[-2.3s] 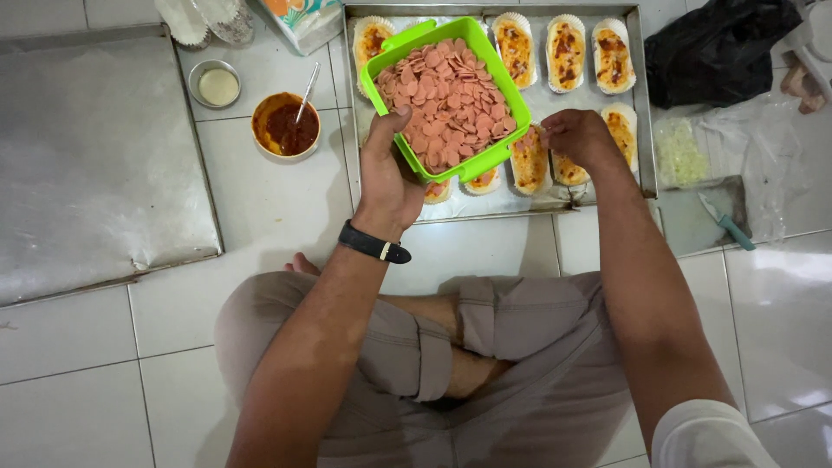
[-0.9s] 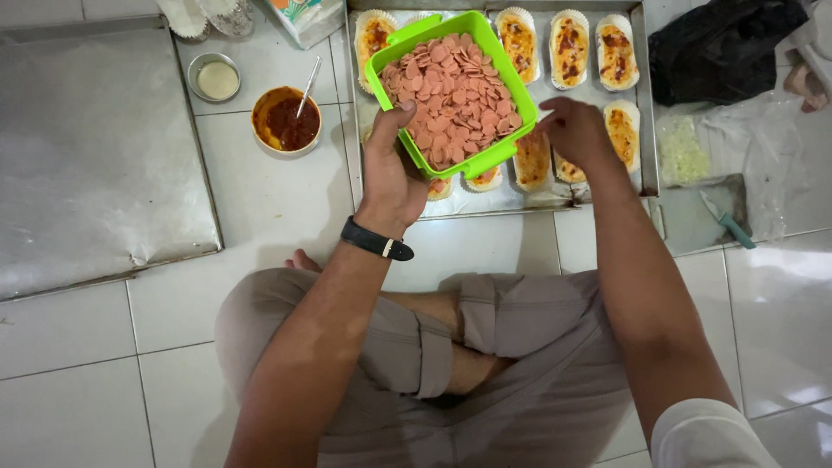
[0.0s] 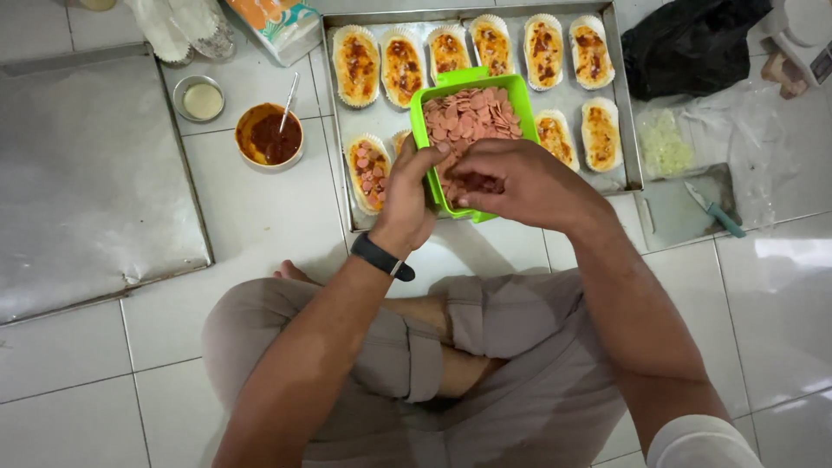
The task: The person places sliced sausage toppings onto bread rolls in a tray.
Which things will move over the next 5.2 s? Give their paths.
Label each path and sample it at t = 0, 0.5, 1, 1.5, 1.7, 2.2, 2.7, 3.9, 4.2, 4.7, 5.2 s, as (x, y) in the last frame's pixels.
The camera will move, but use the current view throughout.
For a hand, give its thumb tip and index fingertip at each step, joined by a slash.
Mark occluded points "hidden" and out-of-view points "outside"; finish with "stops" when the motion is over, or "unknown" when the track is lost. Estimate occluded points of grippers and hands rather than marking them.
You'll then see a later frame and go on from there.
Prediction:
green container of sausage slices: (474, 140) (475, 138) (475, 140) (468, 140) (465, 135) (415, 95) (412, 90) stops
handful of pink sausage slices: hidden hidden hidden (500, 138) (540, 110) (568, 116) (531, 144) (518, 153) hidden hidden hidden
left hand: (440, 150)/(445, 126) (439, 147)/(444, 127) (442, 148)/(446, 127) (432, 142)/(440, 121) (424, 141)/(433, 122) (371, 108)/(396, 83) (368, 104)/(391, 79) (375, 104)/(402, 81) stops
right hand: (460, 201)/(449, 176) (459, 202)/(454, 181) (463, 201)/(458, 188) (513, 134)/(506, 127) (554, 104)/(548, 103) (575, 107)/(573, 100) (537, 144)/(530, 140) (515, 156)/(519, 148) (533, 146)/(539, 142) (531, 147)/(536, 142) (540, 144)/(545, 141)

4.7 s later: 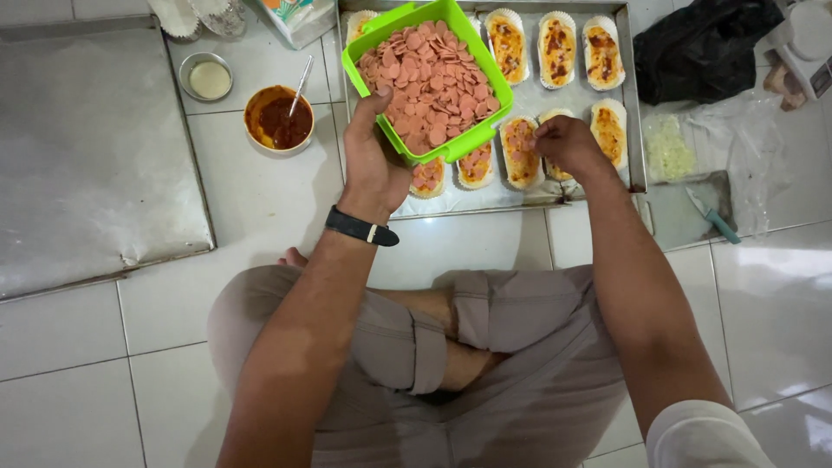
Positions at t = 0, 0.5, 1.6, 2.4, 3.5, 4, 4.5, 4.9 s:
handful of pink sausage slices: hidden hidden (523, 157) (534, 154) hidden (526, 167) (539, 158) (550, 150)
right hand: (532, 145)/(537, 140) (541, 142)/(545, 139) (525, 165)/(522, 153) (534, 164)/(535, 152) (539, 162)/(538, 157) (529, 171)/(525, 164) (525, 167)/(532, 160) (546, 151)/(540, 147)

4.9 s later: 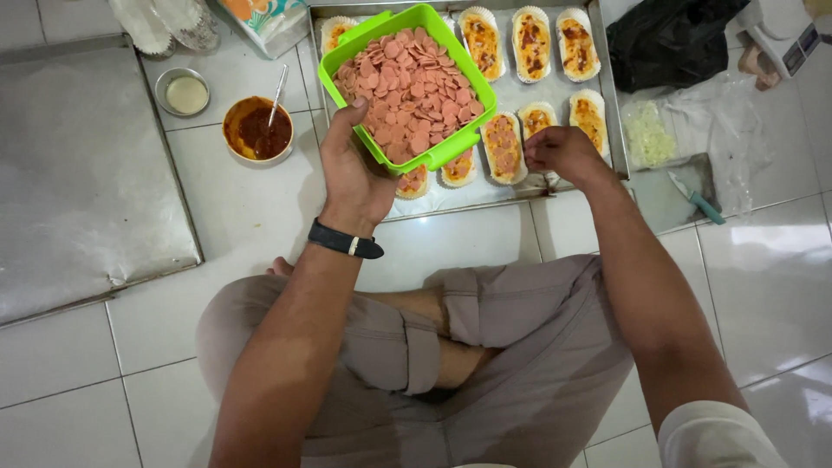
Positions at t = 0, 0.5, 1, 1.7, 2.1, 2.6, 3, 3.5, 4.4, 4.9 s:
green container of sausage slices: (408, 88) (405, 86) (407, 85) (414, 81) (412, 81) (412, 82) (413, 82) (414, 82) (441, 102) (464, 129)
handful of pink sausage slices: (537, 151) (550, 141) (544, 128) hidden hidden (553, 109) (553, 106) (545, 112) hidden hidden
left hand: (358, 103)/(385, 80) (357, 101)/(384, 78) (358, 102)/(384, 74) (363, 97)/(391, 70) (362, 96)/(389, 70) (362, 98)/(390, 72) (362, 97)/(388, 71) (364, 97)/(391, 74) (398, 113)/(410, 87) (429, 137)/(434, 112)
right hand: (533, 152)/(527, 149) (554, 133)/(549, 129) (549, 126)/(547, 121) (541, 112)/(543, 105) (562, 96)/(560, 90) (557, 105)/(553, 88) (559, 103)/(559, 87) (551, 105)/(552, 88) (564, 42)/(563, 23) (470, 177)/(460, 146)

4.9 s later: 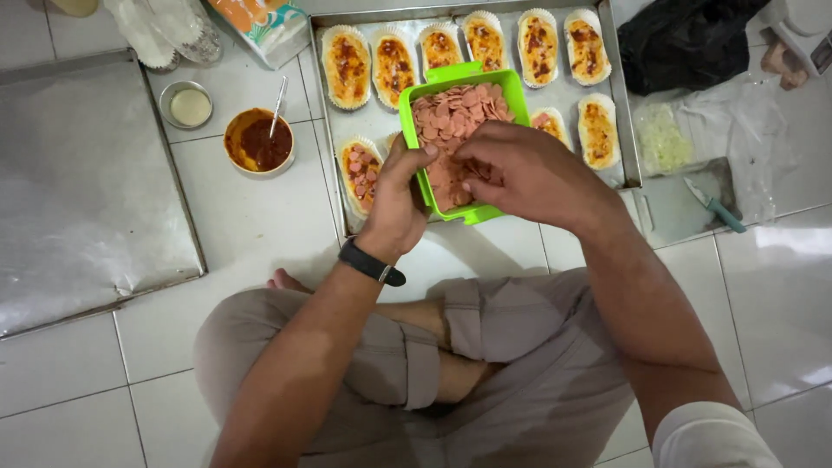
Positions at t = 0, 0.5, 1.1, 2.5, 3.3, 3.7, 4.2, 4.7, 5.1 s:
green container of sausage slices: (464, 140) (467, 143) (451, 125) (396, 89) stops
handful of pink sausage slices: hidden (460, 199) (533, 125) (553, 122) (570, 124) (543, 118) (541, 125) (558, 119) (571, 115)
left hand: (428, 150)/(434, 122) (431, 153)/(438, 122) (406, 135)/(417, 109) (349, 105)/(373, 76) (352, 106)/(375, 78) stops
right hand: (470, 192)/(459, 160) (473, 204)/(462, 190) (545, 127)/(535, 119) (560, 123)/(553, 118) (574, 114)/(569, 109) (559, 123)/(552, 117) (545, 126)/(542, 117) (544, 127)/(545, 115) (567, 120)/(575, 100)

